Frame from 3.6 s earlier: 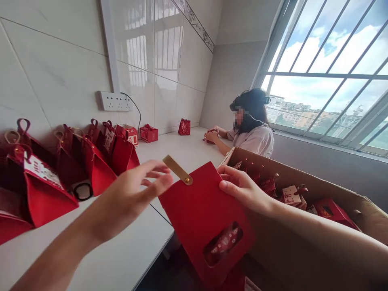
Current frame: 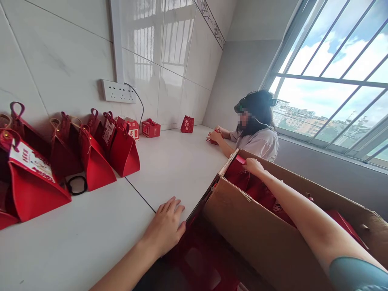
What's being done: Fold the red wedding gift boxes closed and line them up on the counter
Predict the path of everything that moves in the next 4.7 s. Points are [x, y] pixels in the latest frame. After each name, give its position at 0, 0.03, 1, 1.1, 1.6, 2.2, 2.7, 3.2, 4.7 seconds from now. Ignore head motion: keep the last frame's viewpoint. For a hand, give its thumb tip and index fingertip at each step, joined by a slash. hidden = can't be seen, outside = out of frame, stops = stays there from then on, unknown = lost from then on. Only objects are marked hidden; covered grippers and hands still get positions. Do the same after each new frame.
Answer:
red floral gift box with red ribbon: hidden hidden outside outside outside outside [14, 289] [17, 287] outside
left hand: [181, 220]/[185, 211] [181, 220]/[185, 211] [172, 231]/[169, 229] [142, 245]/[140, 247] unknown
right hand: [241, 166]/[244, 165] [241, 166]/[244, 165] [147, 199]/[150, 203] [124, 205]/[126, 212] [11, 243]/[21, 253] [29, 230]/[31, 207] outside outside outside

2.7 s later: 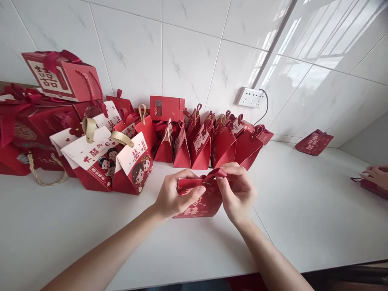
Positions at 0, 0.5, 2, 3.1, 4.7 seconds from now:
red floral gift box with red ribbon: [199, 198] [198, 197] [197, 199] [197, 200] [209, 155]
left hand: [202, 185]/[200, 188] [202, 181]/[203, 175] [198, 179]/[198, 181] [198, 179]/[198, 181] [203, 180]/[188, 157]
right hand: [220, 173]/[218, 175] [211, 179]/[209, 179] [208, 182]/[210, 183] [210, 181]/[211, 185] [225, 161]/[220, 158]

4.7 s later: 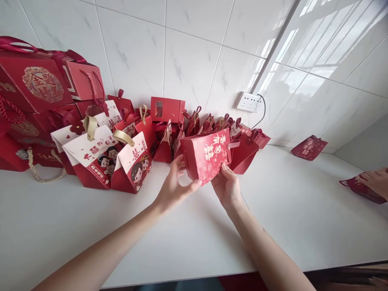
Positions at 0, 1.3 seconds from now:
red floral gift box with red ribbon: [207, 156] [219, 175]
left hand: [201, 179]/[187, 157] [204, 195]/[193, 167]

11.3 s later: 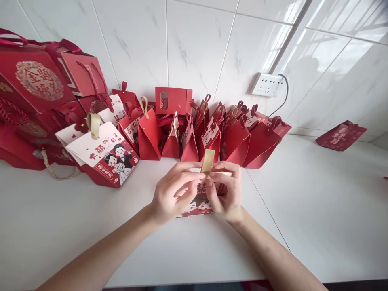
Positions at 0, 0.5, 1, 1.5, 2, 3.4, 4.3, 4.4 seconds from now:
left hand: [195, 180]/[203, 179] [192, 179]/[209, 170] [196, 178]/[209, 170] [195, 177]/[208, 169] [195, 176]/[209, 170] [202, 182]/[188, 150] [200, 179]/[199, 184] [200, 179]/[201, 183]

